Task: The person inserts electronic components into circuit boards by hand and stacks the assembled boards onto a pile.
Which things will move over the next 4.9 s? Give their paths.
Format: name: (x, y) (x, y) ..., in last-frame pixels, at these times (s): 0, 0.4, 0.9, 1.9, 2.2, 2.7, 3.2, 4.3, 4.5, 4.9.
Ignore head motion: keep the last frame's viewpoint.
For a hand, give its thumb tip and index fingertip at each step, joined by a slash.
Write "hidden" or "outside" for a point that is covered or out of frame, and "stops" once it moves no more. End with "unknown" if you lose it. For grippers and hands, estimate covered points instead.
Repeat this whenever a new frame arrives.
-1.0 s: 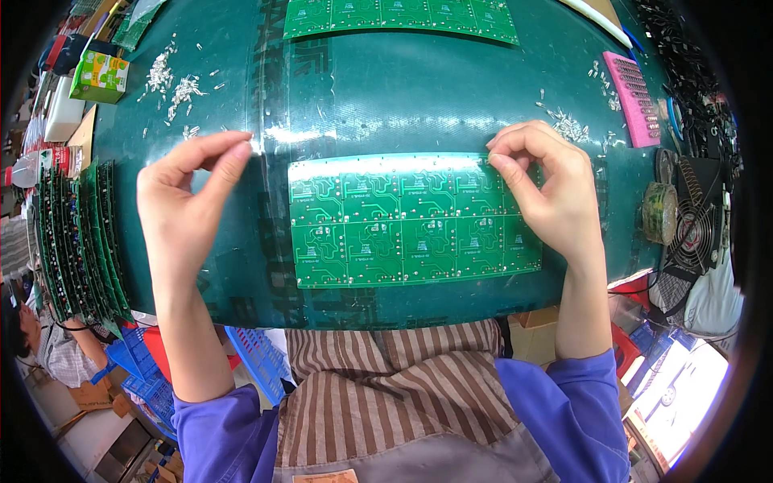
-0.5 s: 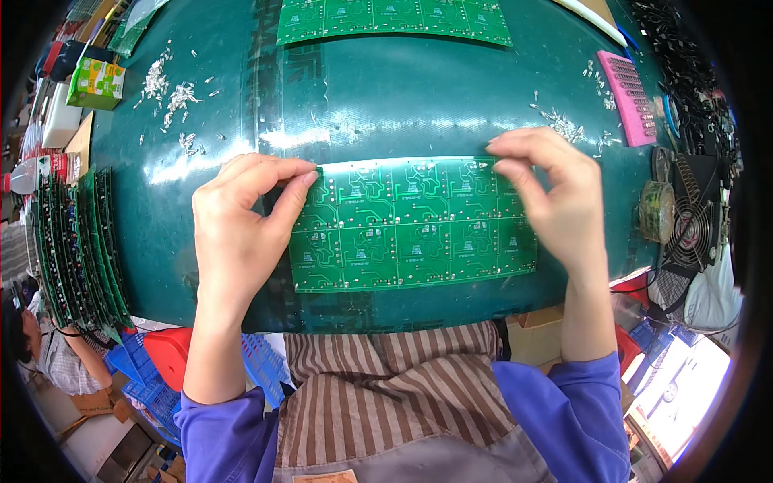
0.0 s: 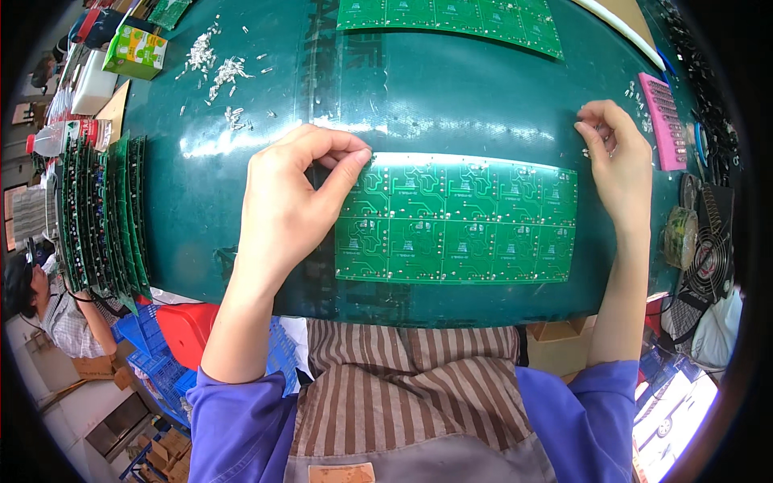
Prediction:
small clear LED component: hidden (580, 126) (581, 163) (566, 168) (567, 164) (568, 167) (569, 170) hidden hidden hidden
small clear LED component: hidden hidden hidden hidden hidden hidden hidden (321, 148) (392, 208) (490, 225)
small clear LED component: hidden hidden hidden hidden hidden hidden hidden hidden (589, 135) (599, 148)
left hand: (360, 156)/(354, 149) (361, 157)/(356, 149) (356, 160)/(361, 150) (349, 161)/(361, 157) (353, 166)/(362, 159) (354, 161)/(359, 155) (326, 154)/(330, 139) (311, 157)/(307, 140) (370, 209)/(375, 196) (465, 232)/(477, 225)
right hand: (582, 125)/(585, 113) (586, 128)/(590, 121) (581, 169)/(584, 158) (571, 171)/(571, 172) (570, 167)/(572, 170) (573, 170)/(575, 171) (574, 175)/(580, 177) (594, 134)/(597, 130) (593, 134)/(599, 130) (604, 152)/(607, 151)

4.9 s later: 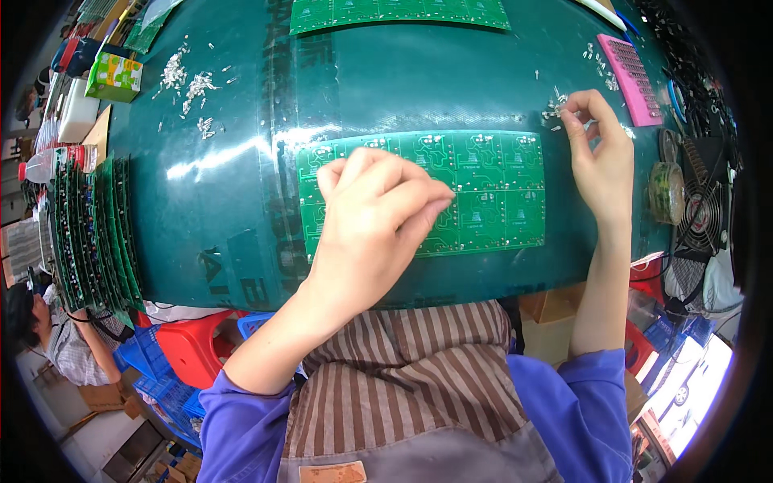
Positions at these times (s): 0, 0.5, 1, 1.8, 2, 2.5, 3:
small clear LED component: (454, 197) (437, 196) (437, 195) (440, 195) hidden hidden hidden
small clear LED component: (562, 111) (562, 148) (498, 197) (487, 193) (488, 192) (492, 191) (499, 193)
left hand: (431, 208)/(441, 198) (419, 202)/(420, 191) (416, 201)/(419, 191) (419, 203)/(423, 197) (427, 205)/(431, 200) (424, 210)/(428, 204) (249, 140)/(243, 123)
right hand: (567, 114)/(571, 112) (564, 146)/(561, 139) (508, 194)/(510, 192) (497, 197)/(499, 190) (499, 194)/(500, 188) (504, 192)/(504, 187) (510, 193)/(510, 192)

